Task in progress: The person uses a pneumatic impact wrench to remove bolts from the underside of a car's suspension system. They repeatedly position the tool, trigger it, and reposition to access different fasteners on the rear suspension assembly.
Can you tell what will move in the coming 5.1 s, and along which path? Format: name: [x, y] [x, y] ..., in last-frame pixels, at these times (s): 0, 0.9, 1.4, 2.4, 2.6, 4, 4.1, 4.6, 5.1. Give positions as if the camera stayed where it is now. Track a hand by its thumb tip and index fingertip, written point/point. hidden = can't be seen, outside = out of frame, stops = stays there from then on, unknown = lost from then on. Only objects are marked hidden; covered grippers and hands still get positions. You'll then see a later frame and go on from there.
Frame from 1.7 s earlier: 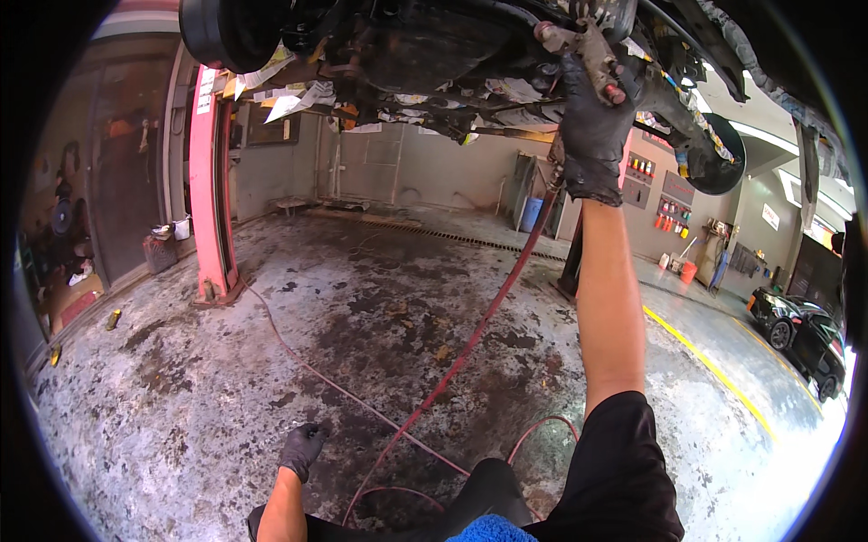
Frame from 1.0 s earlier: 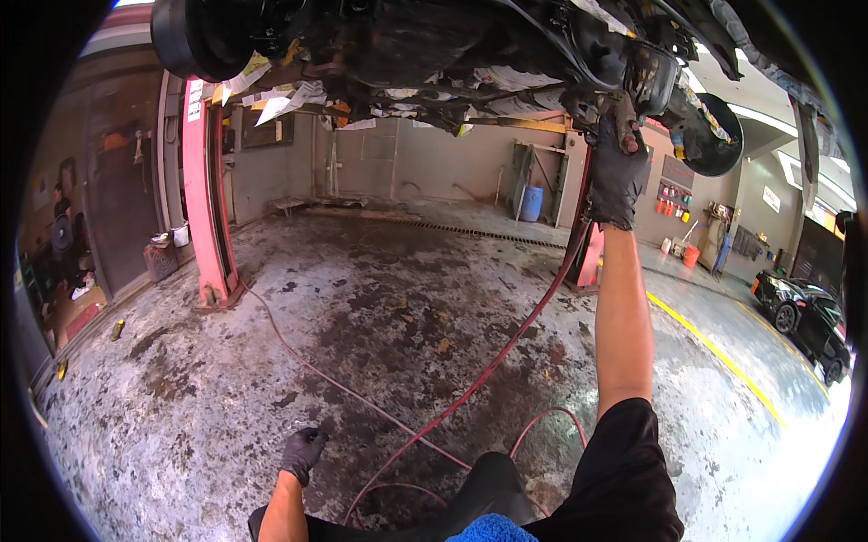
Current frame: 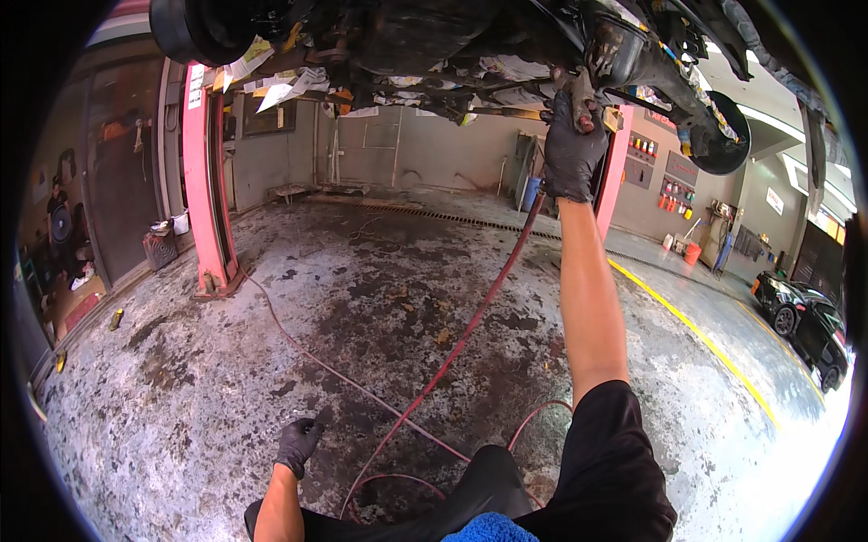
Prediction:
metal spray gun with paint cup: [585, 92] [577, 87] [499, 44] [408, 60] [393, 56] [495, 53] [475, 54] [410, 73] [428, 61]
red air hose: [454, 355] [447, 353] [395, 346] [352, 351] [348, 348] [406, 339] [401, 344] [387, 362] [383, 362]
right hand: [561, 96]/[570, 93] [557, 93]/[570, 90] [472, 53]/[484, 44] [394, 75]/[396, 67] [367, 80]/[376, 71] [463, 66]/[467, 60] [447, 68]/[451, 59] [384, 96]/[384, 82] [396, 80]/[398, 64]

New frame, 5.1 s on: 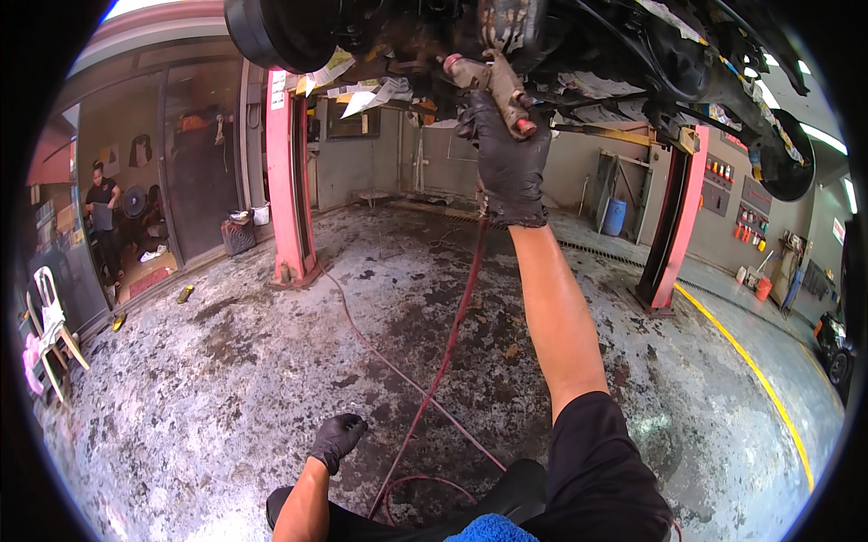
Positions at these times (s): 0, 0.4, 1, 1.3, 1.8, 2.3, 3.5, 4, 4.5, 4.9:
metal spray gun with paint cup: [503, 79] [525, 60] [562, 101] [596, 155] [518, 219] [581, 205] hidden hidden hidden hidden
red air hose: [446, 360] [449, 351] [488, 362] [526, 381] [501, 411] [500, 357] [704, 227] [694, 223] [718, 207] [726, 231]
left hand: [362, 425]/[358, 423] [364, 425]/[360, 421] [364, 425]/[359, 422] [363, 394]/[361, 394] [546, 166]/[522, 153] [622, 172]/[611, 148] [600, 480]/[636, 416] [574, 457]/[574, 451] [576, 435]/[573, 431] [588, 422]/[590, 419]
right hand: [474, 97]/[475, 81] [491, 76]/[501, 62] [532, 120]/[536, 108] [570, 178]/[574, 160] [499, 261]/[512, 229] [533, 277]/[565, 244] outside/[731, 6] outside unknown

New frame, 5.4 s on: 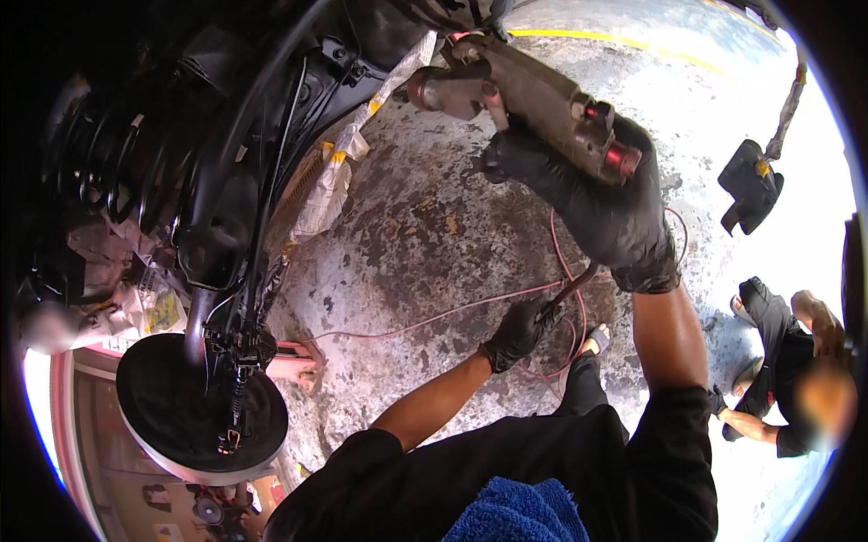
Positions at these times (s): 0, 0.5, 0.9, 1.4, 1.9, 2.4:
metal spray gun with paint cup: [522, 88] [570, 49] [594, 34] [562, 99] [593, 101] [535, 164]
red air hose: [567, 291] [583, 274] [588, 267] [581, 276] [560, 260] [534, 277]
left hand: [557, 310]/[555, 306] [567, 298]/[564, 295] [574, 291]/[571, 287] [560, 301]/[559, 295] [541, 282]/[536, 284] [515, 292]/[511, 298]
right hand: [499, 151]/[491, 106] [548, 96]/[550, 71] [570, 67]/[571, 45] [553, 147]/[551, 114] [564, 129]/[577, 99] [527, 206]/[542, 160]

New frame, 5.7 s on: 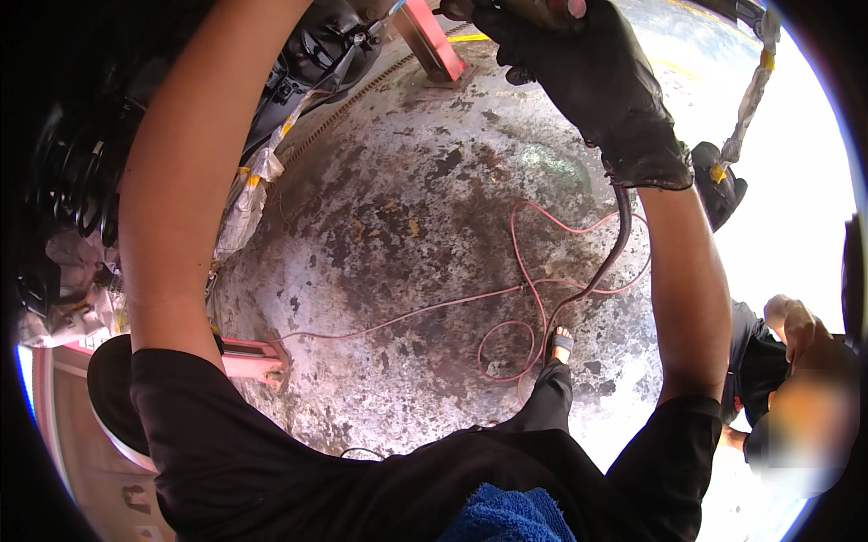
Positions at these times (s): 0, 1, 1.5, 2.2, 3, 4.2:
metal spray gun with paint cup: [536, 8] [524, 104] [525, 78] [521, 93] [525, 53] outside
red air hose: [570, 301] [570, 301] [583, 289] [578, 251] [563, 230] [555, 229]
right hand: [491, 13]/outside [505, 142]/[517, 104] [510, 108]/[515, 83] [509, 116]/[509, 101] [509, 68]/[510, 61] outside

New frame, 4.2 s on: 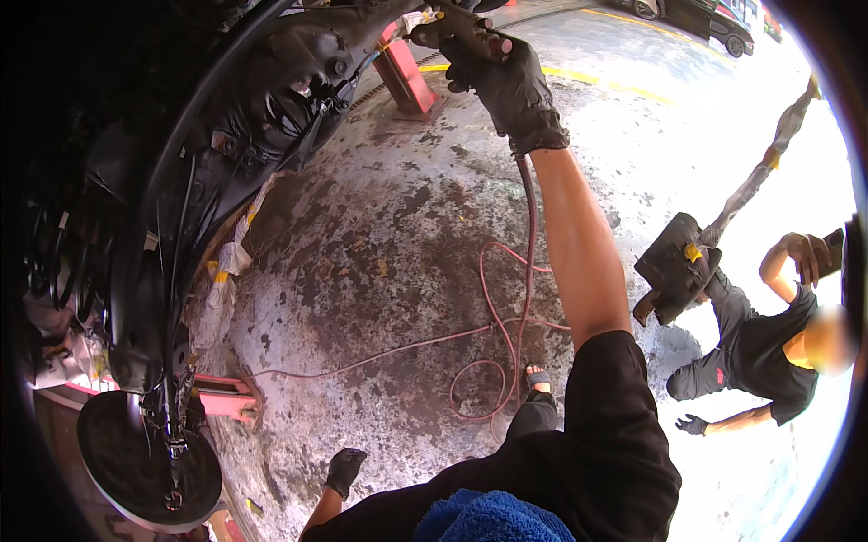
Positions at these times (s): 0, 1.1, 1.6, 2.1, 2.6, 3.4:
metal spray gun with paint cup: [464, 27] outside outside outside [492, 87] [492, 72]
red air hose: [525, 312] [541, 286] [539, 274] [547, 274] [508, 279] [485, 250]
left hand: [364, 454]/[362, 454] [373, 443]/[370, 442] [373, 444]/[370, 444] [376, 447]/[373, 446] [376, 461]/[374, 462] [396, 471]/[397, 472]
right hand: [448, 43]/[443, 35] [463, 3]/outside [463, 4]/[459, 3] outside [476, 108]/[472, 101] [473, 89]/[477, 76]

